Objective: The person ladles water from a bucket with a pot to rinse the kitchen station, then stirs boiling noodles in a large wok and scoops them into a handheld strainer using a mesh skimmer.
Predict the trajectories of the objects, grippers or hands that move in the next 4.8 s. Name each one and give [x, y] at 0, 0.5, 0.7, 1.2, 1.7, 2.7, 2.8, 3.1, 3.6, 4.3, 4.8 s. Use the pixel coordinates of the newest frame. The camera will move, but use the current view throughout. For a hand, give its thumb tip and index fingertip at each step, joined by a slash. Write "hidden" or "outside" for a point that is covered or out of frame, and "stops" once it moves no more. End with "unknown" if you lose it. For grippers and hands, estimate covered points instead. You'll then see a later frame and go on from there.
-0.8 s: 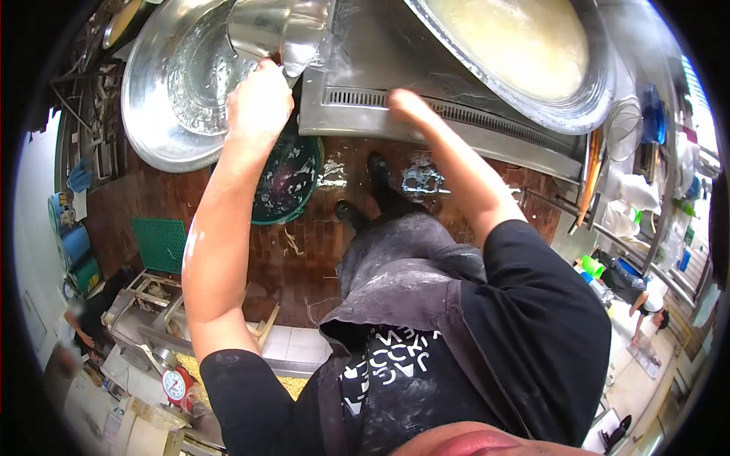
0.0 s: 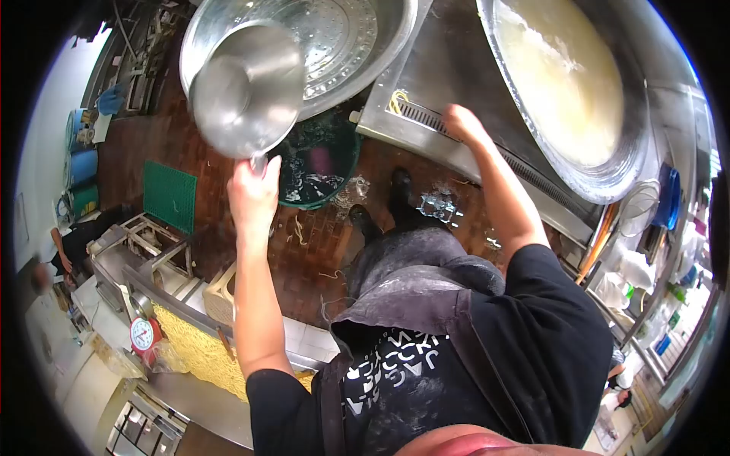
small steel pot with handle: [248, 91] [214, 275] [226, 298] [211, 273] [225, 288] [323, 155] [311, 157] [281, 189] [338, 185] [497, 129] [446, 151]
left hand: [277, 159]/[260, 158] [249, 282]/[246, 287] [253, 297]/[253, 301] [236, 279]/[237, 282] [246, 293]/[248, 295] [316, 187]/[314, 180] [310, 198]/[310, 189] [292, 244]/[284, 238] [343, 245]/[330, 239] [477, 182]/[467, 164] [438, 203]/[427, 197]
right hand: [443, 120]/[444, 120] [377, 102]/[395, 98] [372, 113]/[392, 105] [373, 107]/[386, 119] [149, 175]/[156, 162] [384, 123]/[397, 110] [385, 122]/[398, 110] [387, 123]/[392, 105] [366, 126]/[374, 100] [513, 176]/[526, 167] [489, 191]/[515, 175]

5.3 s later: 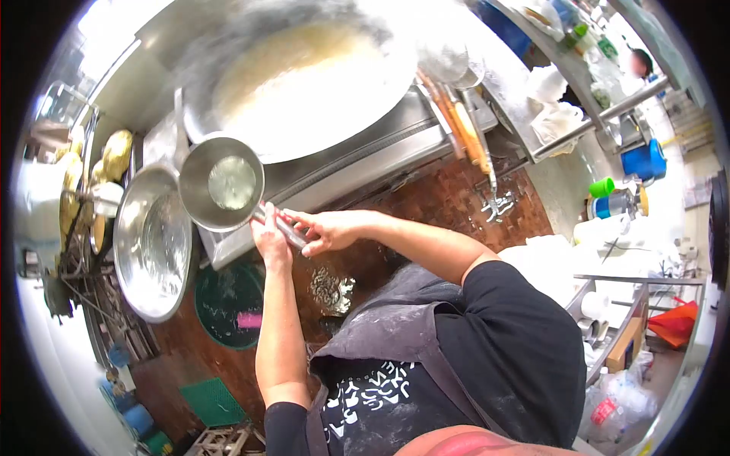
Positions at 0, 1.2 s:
left hand: [272, 204]/[271, 203] [314, 333]/[300, 331]
right hand: [306, 242]/[290, 204] [271, 300]/[249, 275]

